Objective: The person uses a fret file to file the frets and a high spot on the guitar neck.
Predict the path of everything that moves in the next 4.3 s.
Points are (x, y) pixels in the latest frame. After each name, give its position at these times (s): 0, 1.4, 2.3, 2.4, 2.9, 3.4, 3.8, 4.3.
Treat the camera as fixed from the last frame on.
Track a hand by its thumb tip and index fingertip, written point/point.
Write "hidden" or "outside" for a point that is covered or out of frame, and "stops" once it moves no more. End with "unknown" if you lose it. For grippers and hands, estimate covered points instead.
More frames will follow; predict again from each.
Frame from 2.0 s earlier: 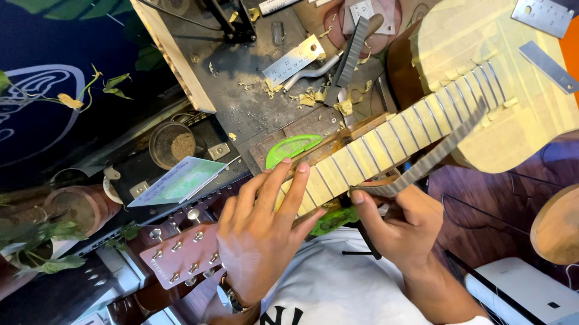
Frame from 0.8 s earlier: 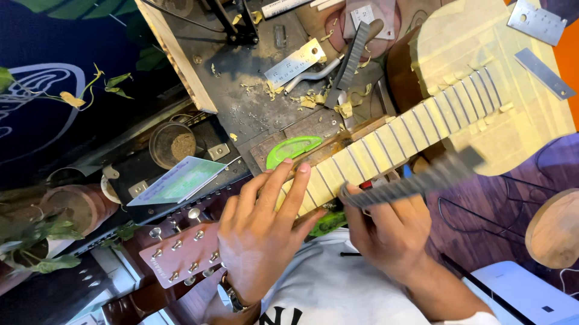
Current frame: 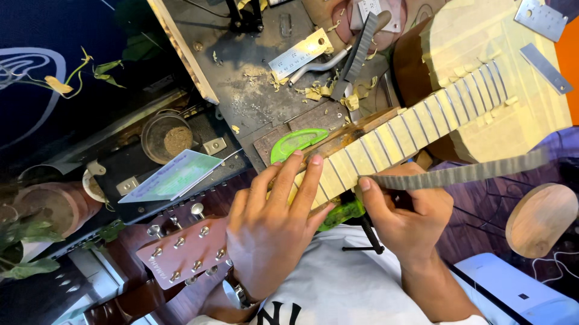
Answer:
long gray ribbed sanding strip: (460, 175) (470, 177) (439, 118) (453, 139) (435, 112) (439, 126) (458, 159) (477, 186)
right hand: (365, 177)/(374, 187) (361, 163)/(373, 190) (356, 155)/(378, 184) (358, 158)/(376, 185) (357, 154)/(376, 180) (359, 163)/(373, 184) (362, 172)/(369, 182) (379, 195)/(387, 207)

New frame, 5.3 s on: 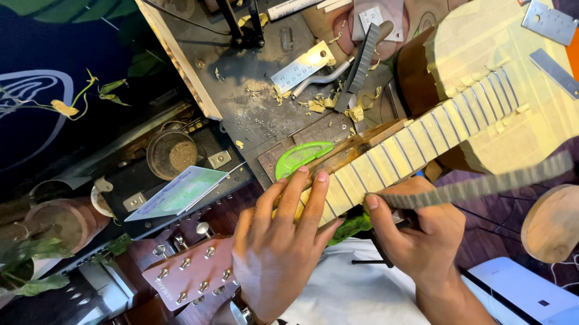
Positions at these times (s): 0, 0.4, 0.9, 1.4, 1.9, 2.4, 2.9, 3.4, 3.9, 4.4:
long gray ribbed sanding strip: (478, 187) (460, 137) (437, 110) (471, 183) (463, 152) (461, 132) (474, 170) (426, 249) (433, 147) (441, 138)
right hand: (375, 198)/(380, 201) (365, 167)/(380, 188) (359, 162)/(382, 190) (372, 184)/(392, 210) (372, 180)/(398, 210) (366, 177)/(395, 208) (377, 196)/(386, 198) (370, 206)/(372, 198) (357, 186)/(367, 203) (357, 183)/(376, 203)

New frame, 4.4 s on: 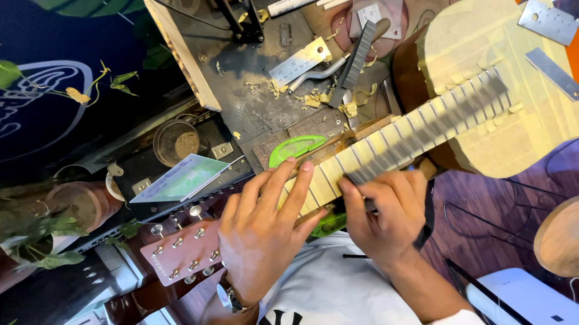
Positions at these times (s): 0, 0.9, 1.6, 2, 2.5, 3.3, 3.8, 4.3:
long gray ribbed sanding strip: (427, 135) (450, 171) (444, 189) (429, 142) (404, 102) (402, 96) (474, 197) (499, 221)
right hand: (345, 176)/(362, 196) (370, 197)/(377, 196) (360, 194)/(364, 197) (354, 176)/(367, 199) (344, 160)/(364, 189) (347, 163)/(368, 193) (410, 216)/(413, 232) (435, 230)/(436, 242)

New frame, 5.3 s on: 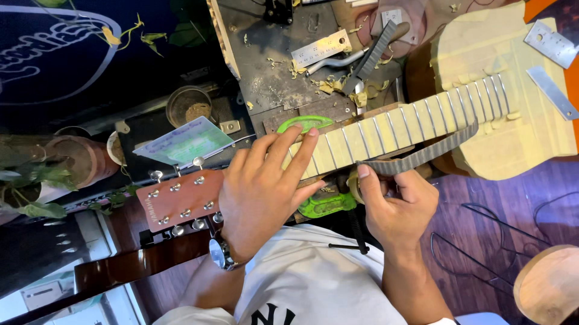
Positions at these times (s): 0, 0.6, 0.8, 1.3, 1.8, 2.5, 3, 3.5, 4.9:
long gray ribbed sanding strip: (427, 154) (429, 166) (427, 164) (452, 166) (442, 154) hidden hidden hidden (347, 231)
left hand: (325, 184)/(315, 133) (324, 184)/(313, 131) (325, 182)/(312, 130) (324, 181)/(312, 131) (322, 183)/(312, 132) (323, 181)/(313, 133) (320, 182)/(313, 133) (321, 177)/(314, 133) (351, 204)/(373, 195)
right hand: (368, 166)/(373, 183) (366, 168)/(375, 198) (367, 169)/(371, 189) (387, 169)/(388, 177) (381, 163)/(383, 170) unknown

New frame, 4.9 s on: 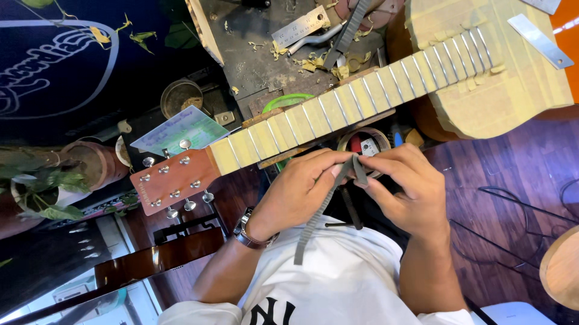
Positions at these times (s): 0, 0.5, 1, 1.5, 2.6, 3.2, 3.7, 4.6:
long gray ribbed sanding strip: (329, 196) (357, 176) (362, 180) (368, 177) (361, 188) (358, 203) (337, 192) (408, 191)
left hand: (334, 170)/(356, 160) (349, 179)/(366, 170) (356, 186)/(363, 179) (355, 189)/(371, 180) (354, 190)/(356, 178) (355, 201)/(354, 194) (349, 193)/(349, 187) (338, 197)/(342, 196)
right hand: (348, 172)/(352, 157) (376, 157)/(365, 166) (389, 157)/(424, 151) (362, 187)/(379, 169) (375, 192)/(379, 193) (365, 206)/(371, 202) (386, 186)/(378, 190) (331, 214)/(343, 197)

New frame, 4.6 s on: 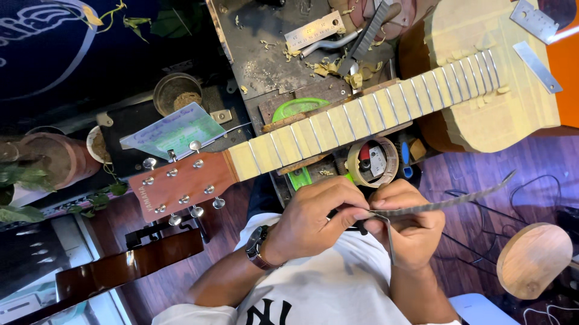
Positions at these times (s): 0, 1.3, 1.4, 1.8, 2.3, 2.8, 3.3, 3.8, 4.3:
long gray ribbed sanding strip: (439, 205) (468, 199) (467, 201) (429, 229) (445, 207) (444, 188) (442, 162) (427, 50) (441, 69)
left hand: (367, 208)/(370, 208) (391, 227)/(385, 225) (391, 231)/(385, 227) (356, 234)/(350, 236) (327, 174)/(314, 161) (307, 171)/(314, 117) (304, 173)/(321, 132) (310, 167)/(306, 120) (312, 157)/(306, 119)
right hand: (358, 225)/(369, 208) (421, 221)/(401, 217) (425, 221)/(399, 223) (378, 241)/(372, 231) (359, 199)/(365, 195) (376, 185)/(382, 182) (392, 172)/(392, 166) (385, 101)/(370, 102) (375, 106)/(374, 105)

